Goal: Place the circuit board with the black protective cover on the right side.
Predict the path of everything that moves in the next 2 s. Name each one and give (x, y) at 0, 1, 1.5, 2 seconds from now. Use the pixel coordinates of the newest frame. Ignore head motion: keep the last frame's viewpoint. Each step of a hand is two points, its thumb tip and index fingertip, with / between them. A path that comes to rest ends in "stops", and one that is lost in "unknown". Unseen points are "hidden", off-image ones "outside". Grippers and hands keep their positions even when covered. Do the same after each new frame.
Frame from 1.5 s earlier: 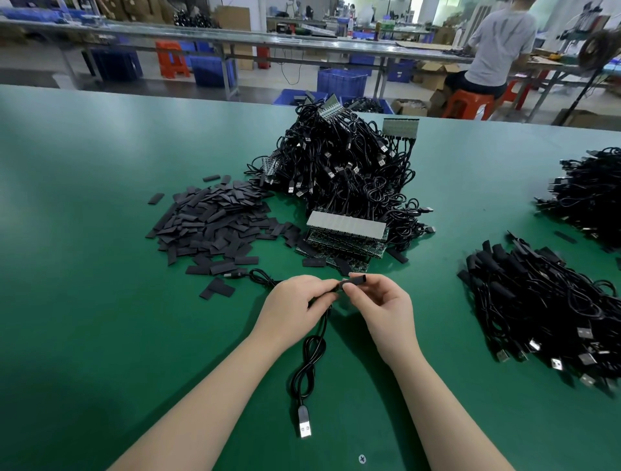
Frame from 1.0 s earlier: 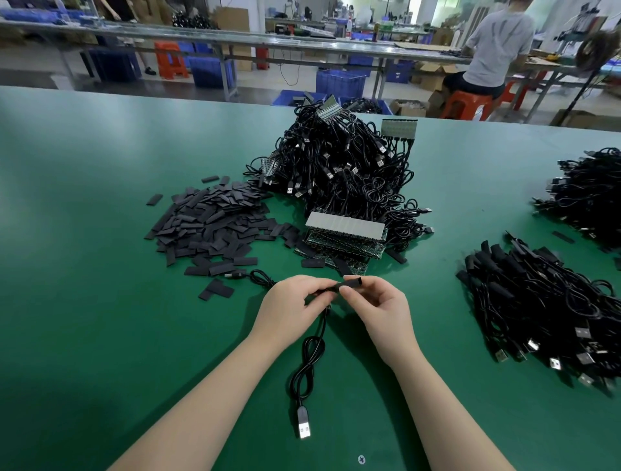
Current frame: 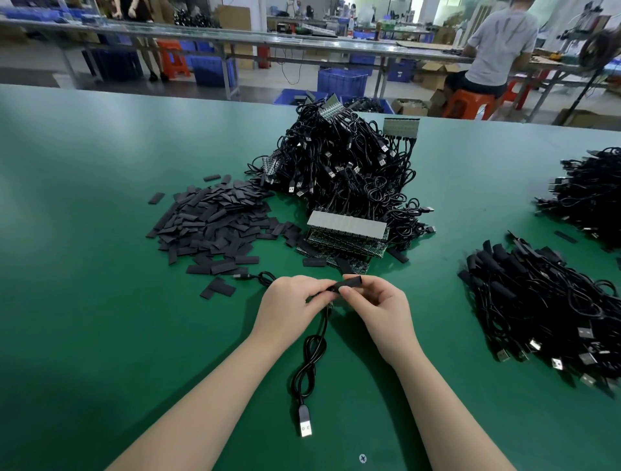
left hand: (335, 290)/(337, 279) (333, 288)/(333, 278) (330, 292)/(332, 277) (327, 288)/(335, 267)
right hand: (342, 289)/(341, 281) (337, 289)/(338, 291) (337, 291)/(349, 259) (333, 287)/(335, 306)

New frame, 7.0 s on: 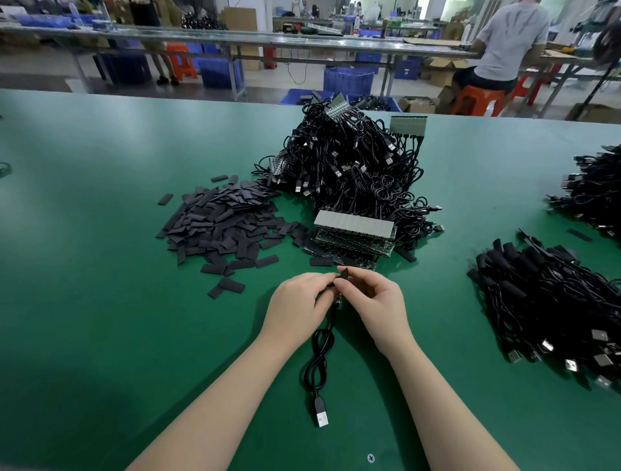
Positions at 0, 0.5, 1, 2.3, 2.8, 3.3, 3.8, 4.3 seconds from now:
black USB cable with small circuit board: hidden hidden (317, 353) (303, 342) stops
black protective sleeve: (342, 277) (342, 276) (364, 267) stops
right hand: (335, 282)/(339, 268) (335, 283)/(337, 275) (355, 272)/(360, 267) (359, 268)/(361, 270) (357, 269)/(361, 272) (353, 273)/(359, 269) stops

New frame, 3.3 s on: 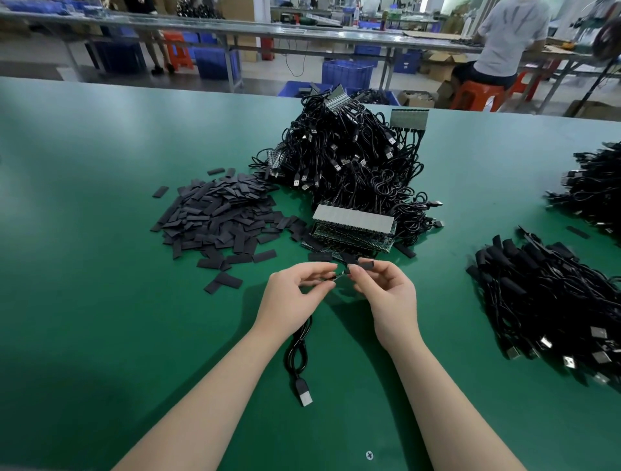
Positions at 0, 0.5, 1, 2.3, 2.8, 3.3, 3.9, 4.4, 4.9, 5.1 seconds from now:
black protective sleeve: (362, 266) (362, 266) (362, 267) (360, 270) (357, 272) (355, 273) (351, 273) (352, 273) (343, 267) (341, 268)
right hand: (352, 268)/(358, 264) (353, 269)/(359, 267) (353, 269)/(358, 266) (348, 274)/(355, 270) (344, 277)/(350, 273) (343, 277)/(350, 276) (334, 278)/(335, 280) (335, 277)/(339, 289) (339, 278)/(353, 241) (339, 279)/(346, 248)

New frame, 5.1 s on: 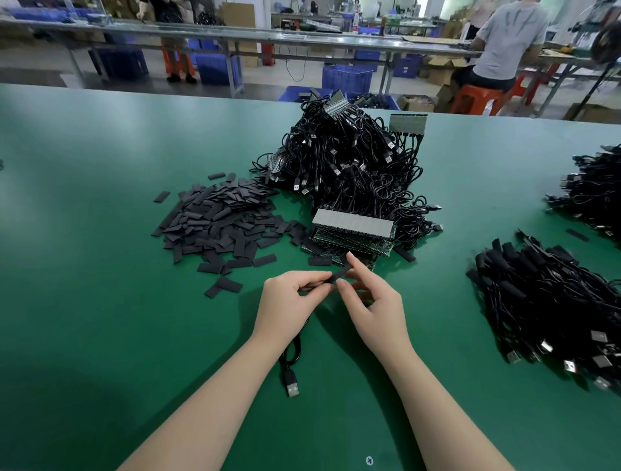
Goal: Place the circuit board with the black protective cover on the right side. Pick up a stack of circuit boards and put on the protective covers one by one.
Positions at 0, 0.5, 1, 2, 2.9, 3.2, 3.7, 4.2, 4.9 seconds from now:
black USB cable with small circuit board: (296, 345) (295, 344) (295, 344) (339, 325) hidden hidden hidden hidden hidden
black protective sleeve: (341, 272) (343, 272) (343, 272) (344, 244) hidden hidden hidden hidden hidden
circuit board strip with attached USB cables: (353, 222) (353, 222) (353, 222) (353, 222) (353, 222) (354, 223) (356, 162) (399, 170) (333, 330)
left hand: (329, 286)/(332, 273) (335, 288)/(335, 269) (332, 289)/(337, 266) (348, 306)/(353, 290) (331, 288)/(343, 285) (330, 287)/(342, 283) (332, 287)/(344, 285) (299, 257)/(305, 248) (276, 253)/(287, 248)
right hand: (338, 283)/(346, 252) (340, 282)/(345, 253) (334, 282)/(330, 292) (342, 282)/(335, 284) (533, 221)/(546, 212) (379, 242)/(371, 222) (385, 156)/(383, 157) (460, 101)/(452, 127) (344, 273)/(366, 290)

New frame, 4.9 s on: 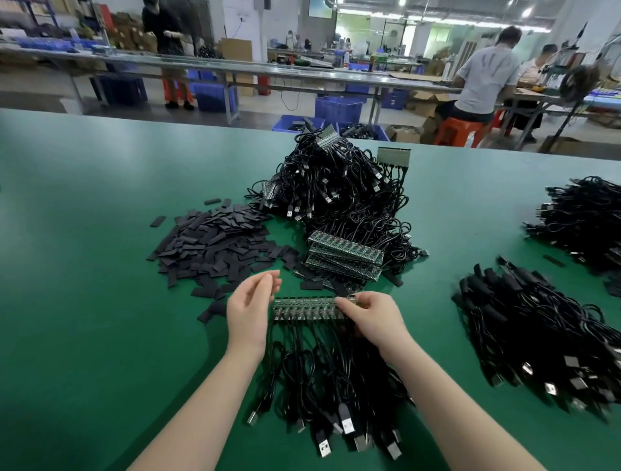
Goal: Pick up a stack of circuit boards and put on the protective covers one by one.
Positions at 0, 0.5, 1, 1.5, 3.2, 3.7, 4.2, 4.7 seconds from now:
circuit board strip with attached USB cables: (325, 354) (333, 360) (339, 365) (337, 366) (333, 376) stops
black protective sleeve: hidden hidden hidden hidden hidden (254, 304) (337, 252) (354, 294)
left hand: (269, 278)/(280, 273) (346, 304)/(342, 290) (342, 307)/(342, 298) (342, 309)/(343, 302) unknown
right hand: (335, 297)/(356, 315) (346, 301)/(344, 303) (342, 304)/(345, 309) (350, 313)/(348, 315) unknown

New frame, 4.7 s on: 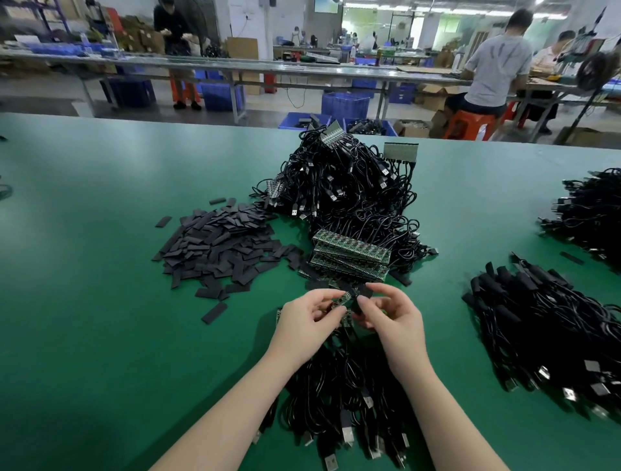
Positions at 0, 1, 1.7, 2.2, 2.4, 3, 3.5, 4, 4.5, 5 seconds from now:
right hand: (358, 301)/(363, 286) (342, 314)/(348, 291) (349, 310)/(350, 296) (354, 306)/(355, 296) (358, 304)/(361, 296) (356, 308)/(360, 298) (349, 308)/(348, 299) (368, 296)/(364, 298) (364, 300)/(362, 300) (359, 303)/(361, 299)

